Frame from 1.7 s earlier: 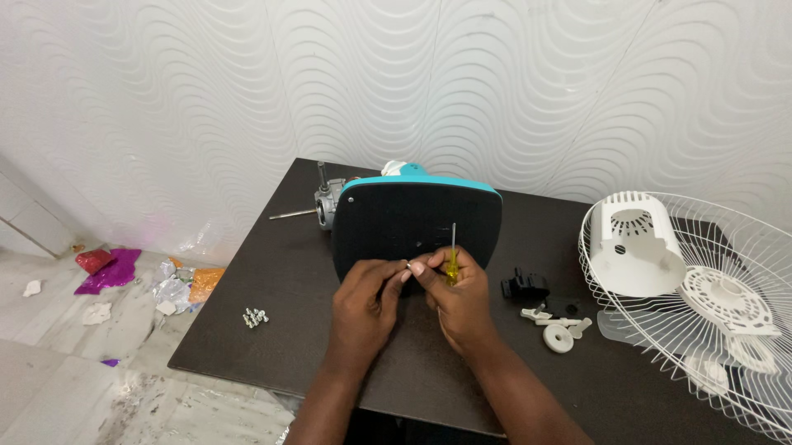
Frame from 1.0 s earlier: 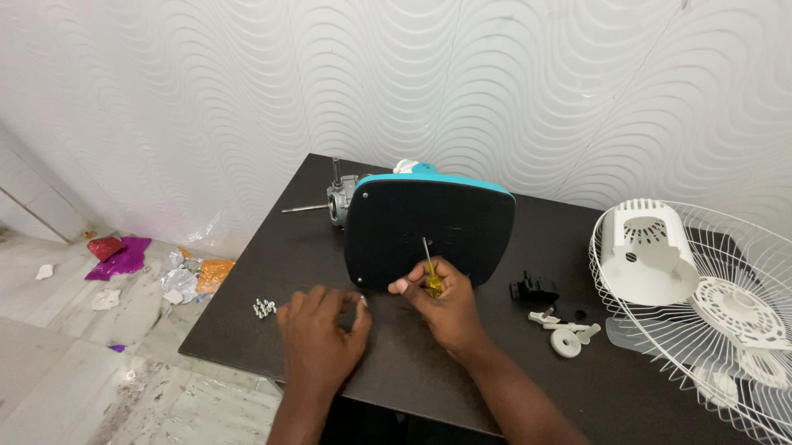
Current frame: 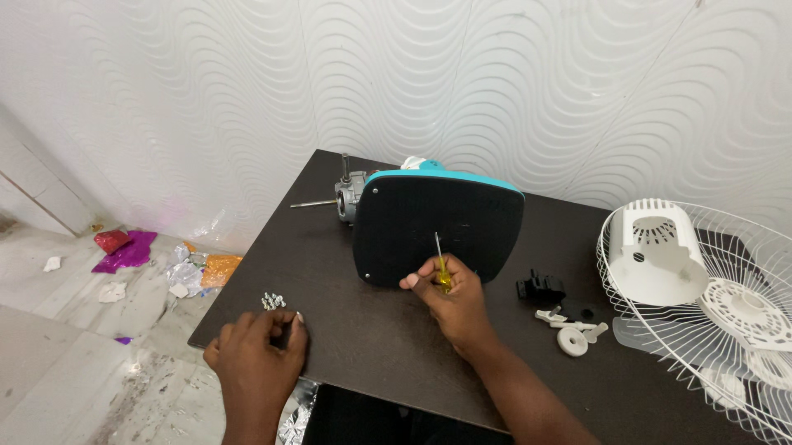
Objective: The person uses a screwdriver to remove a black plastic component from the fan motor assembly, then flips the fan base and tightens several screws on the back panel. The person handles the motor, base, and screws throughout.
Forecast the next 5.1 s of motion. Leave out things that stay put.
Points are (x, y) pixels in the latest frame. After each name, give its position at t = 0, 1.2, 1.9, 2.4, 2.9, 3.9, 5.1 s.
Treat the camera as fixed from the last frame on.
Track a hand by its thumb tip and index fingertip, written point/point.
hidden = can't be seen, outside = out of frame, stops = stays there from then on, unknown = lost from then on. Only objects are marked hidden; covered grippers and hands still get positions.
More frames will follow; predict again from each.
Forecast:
yellow-handled screwdriver: (443, 267) (444, 266) (442, 267) (444, 265) (451, 261) (471, 256) (424, 307)
teal fan base with black bottom panel: (437, 231) (437, 231) (437, 231) (437, 231) (437, 231) (463, 222) (467, 209)
small silver screw: (368, 276) (368, 276) (368, 276) (368, 276) (368, 276) hidden (414, 263)
left hand: (299, 326)/(291, 325) (287, 314)/(266, 325) (286, 312)/(268, 334) (290, 309)/(270, 332) (366, 291)/(347, 305) (394, 213)/(399, 202) (403, 218)/(411, 216)
right hand: (412, 276)/(419, 275) (414, 275)/(420, 274) (414, 276)/(418, 275) (417, 274)/(421, 275) (427, 270)/(429, 271) (477, 253)/(453, 251) (419, 290)/(407, 292)

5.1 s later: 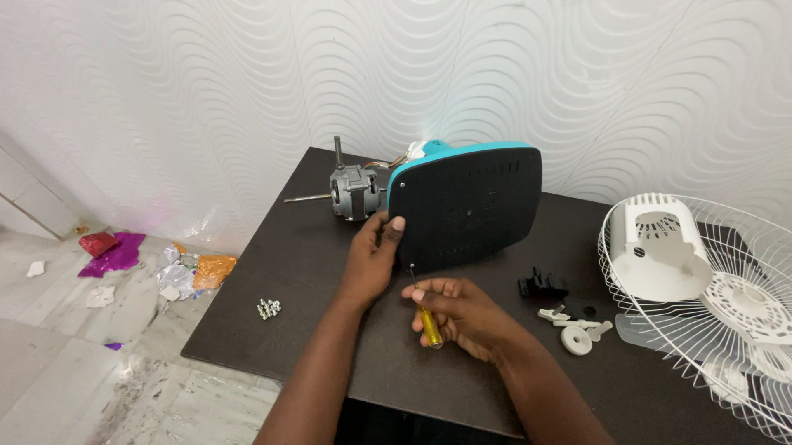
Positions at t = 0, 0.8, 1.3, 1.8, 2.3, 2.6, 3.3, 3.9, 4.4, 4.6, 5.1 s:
right hand: (418, 292)/(405, 294) (424, 282)/(407, 287) (411, 294)/(409, 284) (427, 276)/(413, 286) (410, 294)/(414, 277) (407, 295)/(415, 279) (427, 273)/(420, 262) (421, 294)/(419, 284) stops

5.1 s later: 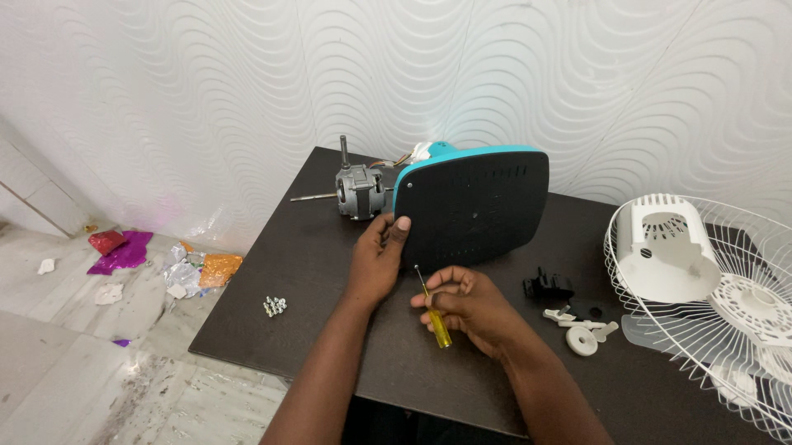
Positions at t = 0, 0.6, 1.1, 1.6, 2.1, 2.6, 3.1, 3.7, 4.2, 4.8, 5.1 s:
right hand: (432, 298)/(428, 286) (423, 293)/(427, 285) (435, 283)/(432, 279) (435, 279)/(431, 278) (423, 285)/(434, 276) (430, 279)/(431, 273) (431, 290)/(430, 281) (438, 279)/(435, 279) (429, 283)/(435, 278) (437, 288)/(423, 279) (424, 289)/(435, 275)

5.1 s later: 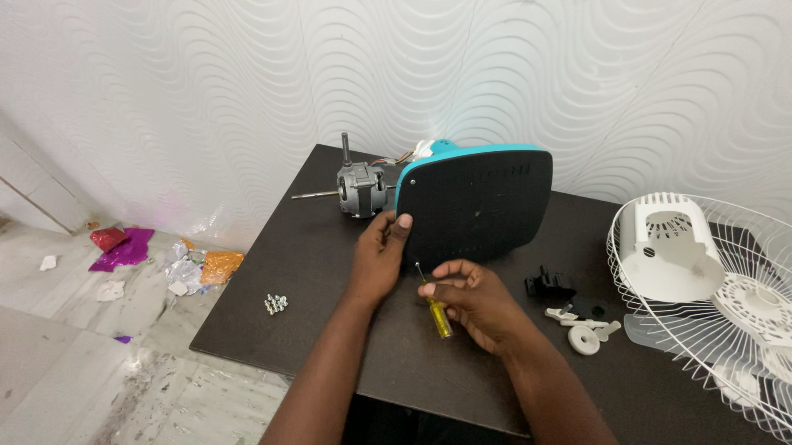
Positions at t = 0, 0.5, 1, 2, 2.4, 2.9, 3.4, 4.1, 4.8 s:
yellow-handled screwdriver: (433, 303) (428, 307) (429, 303) (456, 278) (436, 280) (438, 279) stops
right hand: (426, 288)/(436, 274) (423, 290)/(422, 287) (431, 284)/(423, 273) (437, 271)/(441, 260) (418, 271)/(428, 277) (419, 272)/(428, 270) stops

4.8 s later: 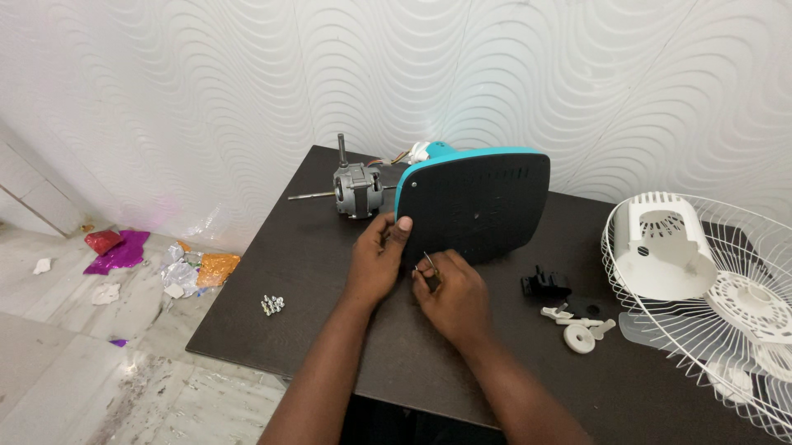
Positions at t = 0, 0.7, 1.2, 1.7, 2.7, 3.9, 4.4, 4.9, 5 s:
left hand: (409, 217)/(410, 220) (409, 219)/(411, 220) (409, 218)/(411, 223) (408, 217)/(411, 220) (415, 231)/(400, 214) (337, 306)/(330, 298) (276, 322)/(269, 318) (281, 330)/(260, 319) (281, 329)/(259, 321)
right hand: (418, 278)/(424, 270) (416, 274)/(424, 269) (417, 273)/(423, 268) (417, 273)/(424, 266) (417, 270)/(423, 262) (401, 284)/(409, 278) stops

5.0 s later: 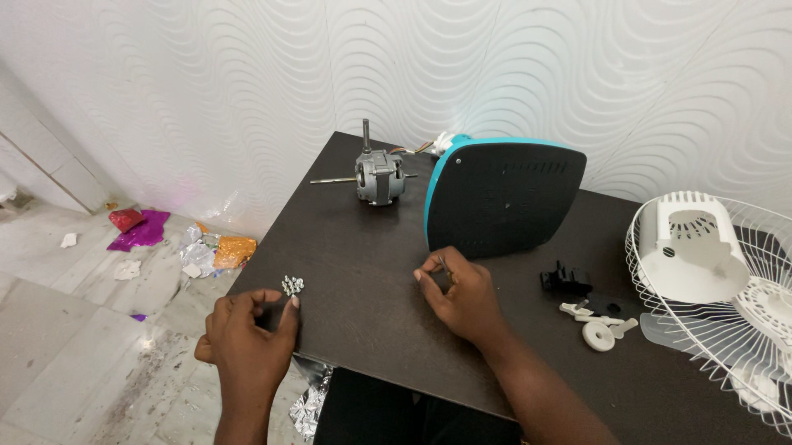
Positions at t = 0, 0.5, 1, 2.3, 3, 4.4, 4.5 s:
yellow-handled screwdriver: (450, 278) (455, 277) (476, 251) (479, 232) (479, 228) (488, 222) (479, 213)
small silver screw: (458, 161) (458, 161) (458, 161) (458, 161) (450, 185) (480, 185) (478, 185)
left hand: (297, 310)/(276, 301) (299, 307)/(281, 305) (424, 226)/(404, 199) (455, 234)/(441, 197) (456, 235)/(445, 196) stops
right hand: (418, 273)/(426, 269) (426, 269)/(435, 268) (470, 263)/(470, 245) (470, 234)/(482, 220) (478, 226)/(484, 224) (470, 212)/(491, 222) (480, 206)/(492, 229)

